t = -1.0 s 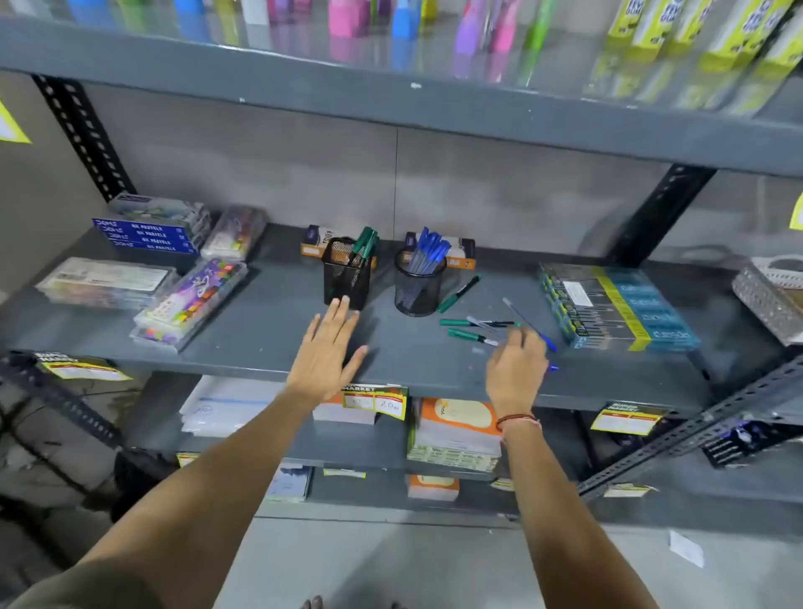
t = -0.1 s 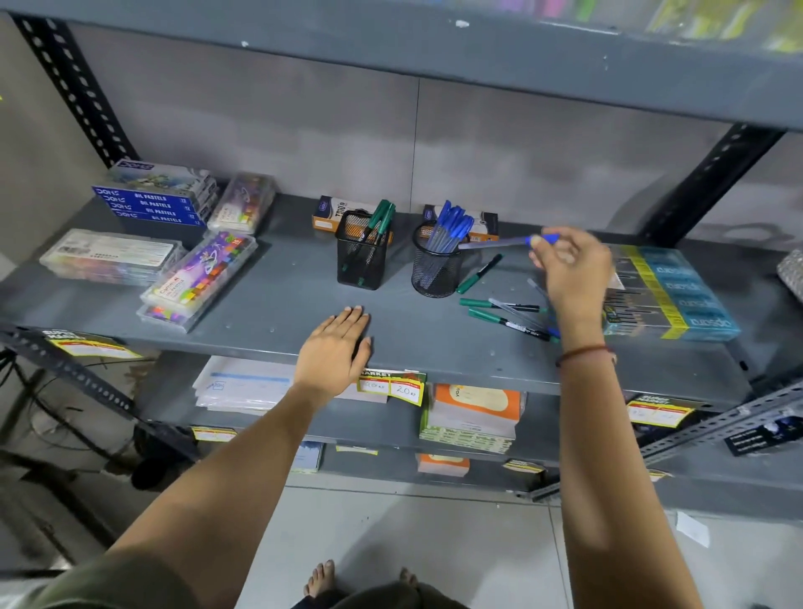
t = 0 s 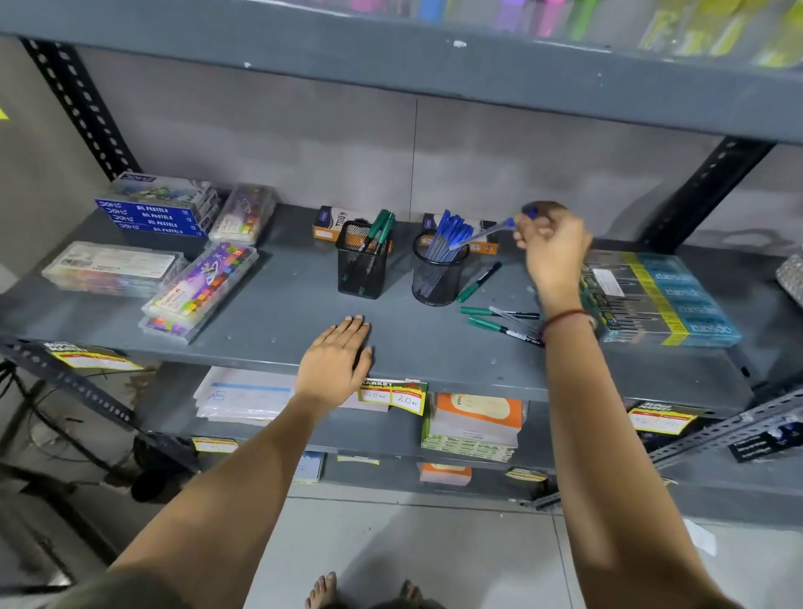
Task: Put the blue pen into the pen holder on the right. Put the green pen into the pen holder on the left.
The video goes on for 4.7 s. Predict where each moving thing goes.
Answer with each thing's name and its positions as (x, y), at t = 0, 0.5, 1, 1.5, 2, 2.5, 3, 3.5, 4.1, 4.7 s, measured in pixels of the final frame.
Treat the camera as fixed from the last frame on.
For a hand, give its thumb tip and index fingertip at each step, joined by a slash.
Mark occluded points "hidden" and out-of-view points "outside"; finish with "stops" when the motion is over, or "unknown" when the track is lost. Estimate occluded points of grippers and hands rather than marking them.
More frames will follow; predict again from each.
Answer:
blue ballpoint pen: (518, 321) (518, 321) (533, 324) (561, 255) (472, 233) hidden hidden hidden hidden hidden
blue ballpoint pen: (533, 291) (533, 291) (533, 291) (533, 291) (533, 291) (533, 291) (572, 315) (555, 190) (466, 231) hidden
green-capped pen: (504, 330) (504, 330) (504, 330) (504, 330) (504, 330) (504, 330) (504, 330) (504, 330) (504, 330) (477, 311)
right hand: (518, 214)/(518, 214) (480, 248)/(491, 233) (572, 345)/(570, 335) (582, 276)/(576, 279) (494, 228)/(481, 226) (531, 283)/(532, 274) (571, 340)/(580, 333) (548, 199)/(561, 194) (479, 238)/(476, 235) (471, 315)/(470, 297)

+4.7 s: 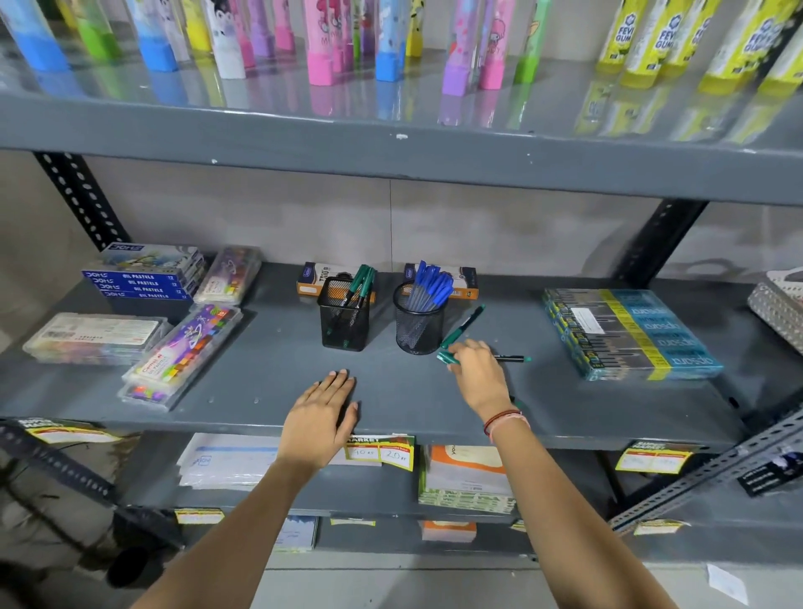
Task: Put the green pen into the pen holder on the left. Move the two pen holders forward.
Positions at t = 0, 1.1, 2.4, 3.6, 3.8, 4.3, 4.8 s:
green-capped pen: (499, 358) (499, 358) (355, 273) hidden hidden hidden hidden
green-capped pen: (462, 328) (462, 328) (462, 328) (432, 356) (393, 299) (354, 287) hidden
left hand: (356, 400)/(351, 381) (326, 399)/(324, 383) (326, 399)/(323, 385) (327, 399)/(324, 384) (327, 398)/(324, 383) (328, 400)/(326, 385) (348, 332)/(302, 309)
right hand: (454, 362)/(452, 344) (402, 270)/(403, 264) (374, 260)/(376, 255) (430, 362)/(426, 351) (394, 285)/(395, 261) (367, 279)/(367, 270) (419, 306)/(478, 290)

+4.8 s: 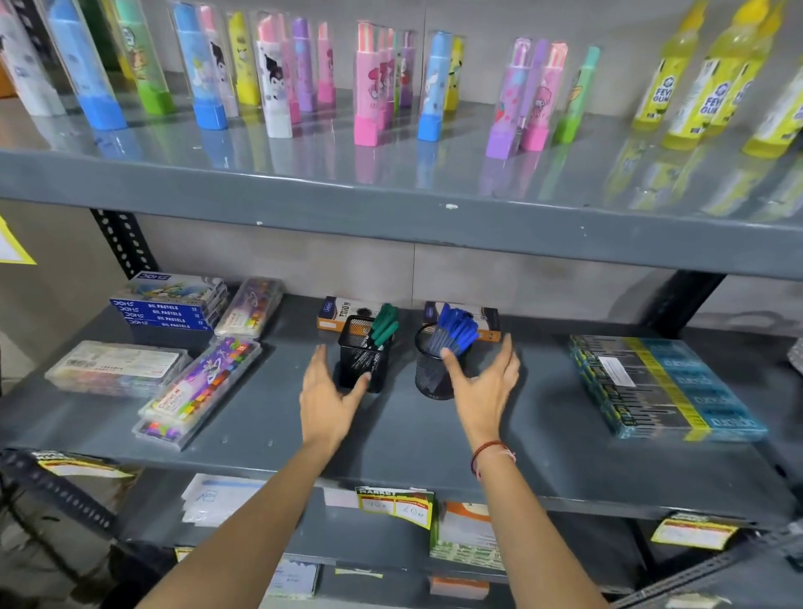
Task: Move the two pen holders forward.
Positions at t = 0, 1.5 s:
square black mesh pen holder: (363, 358) (359, 414)
round black mesh pen holder: (440, 364) (447, 432)
left hand: (368, 375)/(322, 348) (393, 437)/(343, 398)
right hand: (443, 352)/(504, 338) (420, 437)/(485, 394)

